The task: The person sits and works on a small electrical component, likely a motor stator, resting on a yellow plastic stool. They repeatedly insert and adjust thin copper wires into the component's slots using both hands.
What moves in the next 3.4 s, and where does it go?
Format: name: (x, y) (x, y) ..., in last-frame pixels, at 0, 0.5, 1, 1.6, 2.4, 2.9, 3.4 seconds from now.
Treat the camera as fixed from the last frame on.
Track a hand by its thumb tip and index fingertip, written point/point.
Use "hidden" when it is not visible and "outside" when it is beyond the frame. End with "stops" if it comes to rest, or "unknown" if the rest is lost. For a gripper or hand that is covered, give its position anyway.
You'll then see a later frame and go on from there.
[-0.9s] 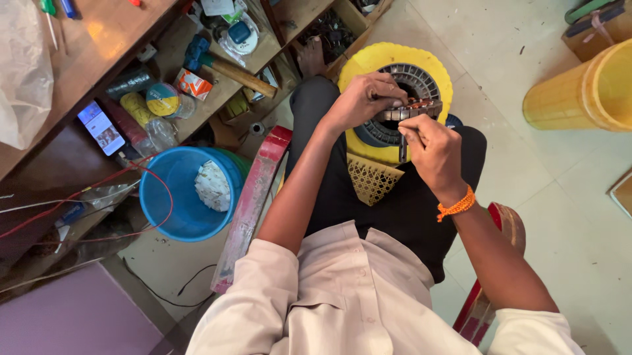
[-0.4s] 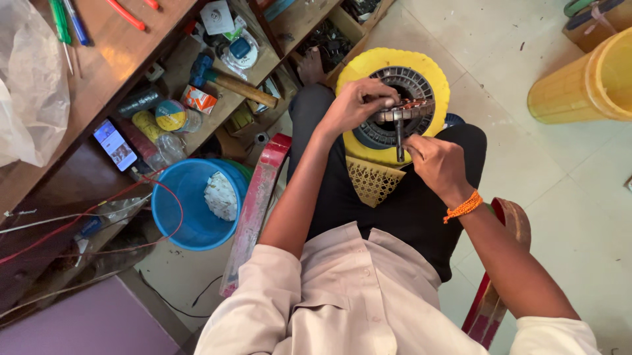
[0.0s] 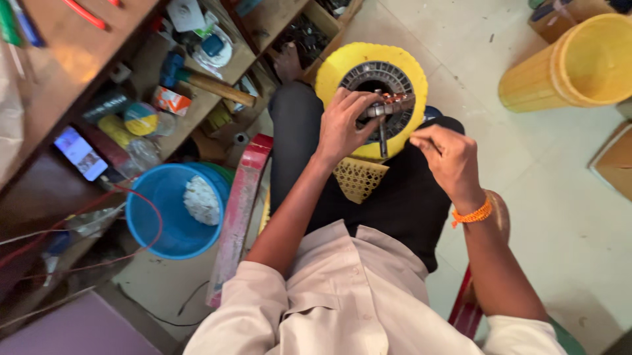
left hand: (381, 119)/(380, 97) (383, 117)/(381, 96) (389, 90)/(389, 77) (388, 103)/(397, 93) (390, 107)/(389, 91) (393, 118)/(390, 96) (397, 120)/(389, 96)
right hand: (413, 137)/(417, 134) (409, 83)/(417, 83) (387, 74)/(396, 69) (390, 83)/(398, 82) (404, 142)/(402, 140) (414, 105)/(417, 104) (405, 73)/(409, 70)

